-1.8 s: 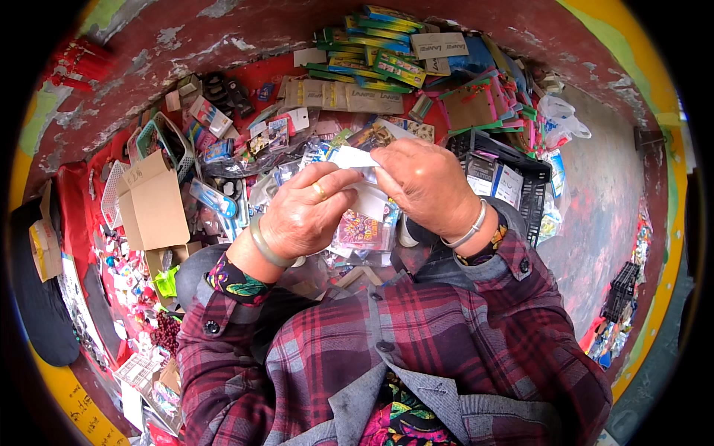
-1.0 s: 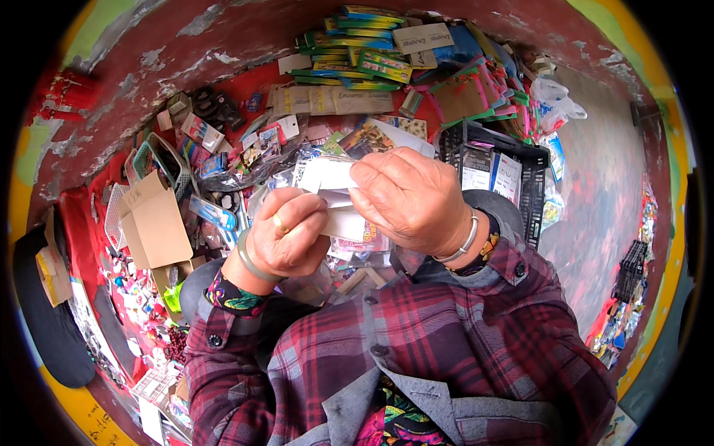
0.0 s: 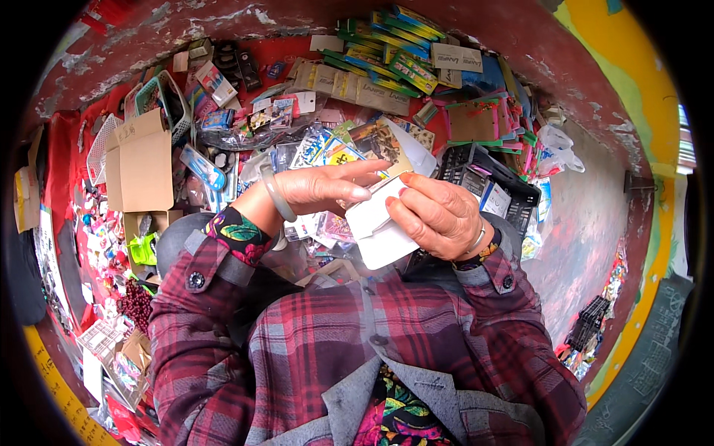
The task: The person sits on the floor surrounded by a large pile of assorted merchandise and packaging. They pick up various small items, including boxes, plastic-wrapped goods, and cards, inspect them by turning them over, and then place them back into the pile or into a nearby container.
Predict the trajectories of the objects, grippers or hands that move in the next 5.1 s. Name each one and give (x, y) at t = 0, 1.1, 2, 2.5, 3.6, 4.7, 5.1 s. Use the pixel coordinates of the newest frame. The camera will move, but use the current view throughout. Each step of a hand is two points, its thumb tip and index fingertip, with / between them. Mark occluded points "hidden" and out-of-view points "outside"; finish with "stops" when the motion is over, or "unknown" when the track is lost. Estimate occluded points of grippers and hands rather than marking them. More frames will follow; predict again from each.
white and orange earphone box: (377, 217) (448, 124) (513, 147) (485, 139) (470, 133) (352, 135) (342, 138)
left hand: (362, 194)/(385, 166) (377, 180)/(360, 115) (364, 185)/(348, 123) (351, 176)/(346, 115) (338, 175)/(335, 109) (361, 177)/(348, 115) (365, 175)/(345, 115)
right hand: (409, 216)/(394, 202) (414, 164)/(412, 145) (380, 176)/(400, 115) (413, 154)/(428, 102) (453, 143)/(458, 107) (386, 152)/(392, 125) (377, 155)/(378, 131)

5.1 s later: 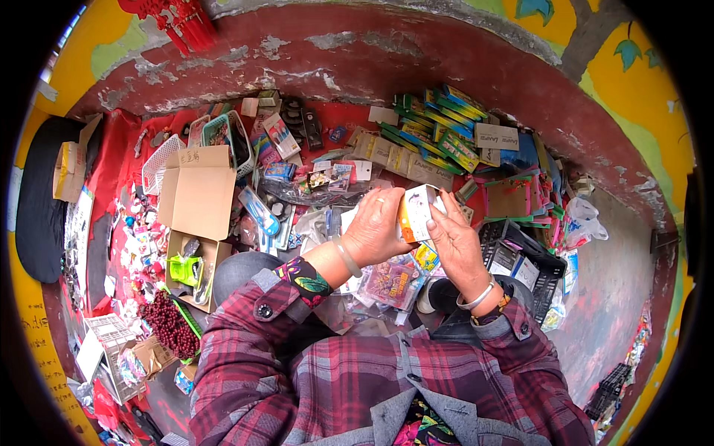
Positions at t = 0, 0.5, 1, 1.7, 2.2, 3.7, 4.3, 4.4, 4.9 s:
white and orange earphone box: (413, 213) (414, 209) (408, 194) (407, 178) (427, 167) (574, 169) stops
left hand: (413, 243)/(403, 190) (410, 232)/(400, 187) (400, 210)/(406, 176) (417, 223)/(440, 198) (423, 248)/(434, 239) (398, 195)/(407, 203) (349, 165)/(384, 172) (355, 173)/(379, 183) (323, 182)/(320, 190)
right hand: (426, 227)/(428, 207) (453, 207)/(463, 184) (425, 219)/(435, 196) (441, 207)/(442, 192) (467, 197)/(467, 188) (501, 177)/(490, 173) (393, 240)/(382, 212) (401, 255)/(394, 240) (399, 275)/(401, 271)

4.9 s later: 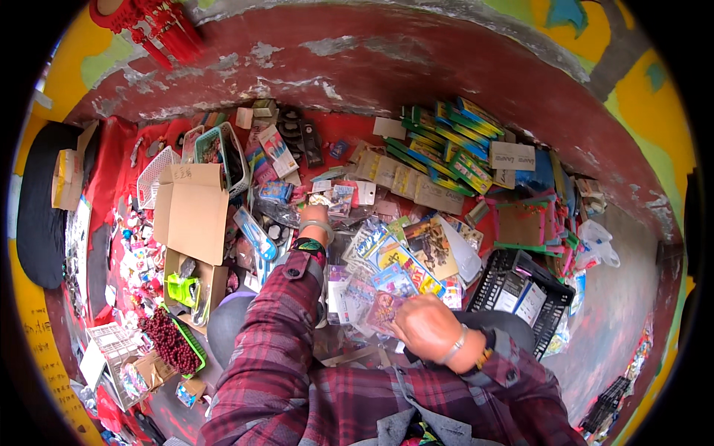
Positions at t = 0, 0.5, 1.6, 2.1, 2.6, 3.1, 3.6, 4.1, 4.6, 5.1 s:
long black product box: (311, 143) (306, 138) (394, 186) (482, 303) (444, 292) (413, 274) (393, 295) (407, 302) (364, 299) (359, 300)
left hand: (322, 203)/(318, 210) (312, 165)/(299, 169) (375, 212)/(379, 206) (401, 274)/(408, 252) (369, 245)/(371, 224) (368, 235)/(367, 219) (407, 294)/(402, 234) (404, 292)/(410, 253) (398, 289)/(415, 264) (401, 287)/(418, 261)
right hand: (399, 329)/(402, 324) (414, 310)/(407, 286) (447, 280)/(448, 267) (511, 227)/(495, 220) (492, 231)/(475, 222) (478, 241)/(468, 225) (443, 263)/(442, 240) (421, 275)/(419, 250) (422, 286)/(419, 261) (424, 280)/(421, 258)

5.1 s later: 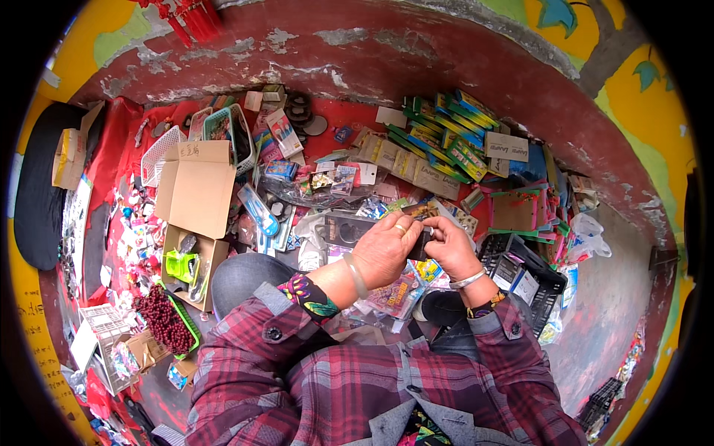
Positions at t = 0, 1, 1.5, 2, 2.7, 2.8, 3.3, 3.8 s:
long black product box: (370, 234) (409, 219) (414, 222) (416, 228) (430, 192) (434, 191) (429, 192) (430, 183)
left hand: (403, 249)/(420, 223) (396, 237)/(409, 200) (402, 240)/(413, 200) (405, 249)/(418, 206) (356, 168)/(358, 162) (371, 178)/(375, 172) (380, 189)/(385, 179) (368, 180)/(375, 159)
right hand: (424, 245)/(421, 225) (424, 232)/(423, 209) (426, 233)/(429, 201) (426, 250)/(434, 203) (482, 218)/(478, 186) (485, 217)/(480, 186) (474, 211)/(473, 183) (477, 210)/(483, 169)

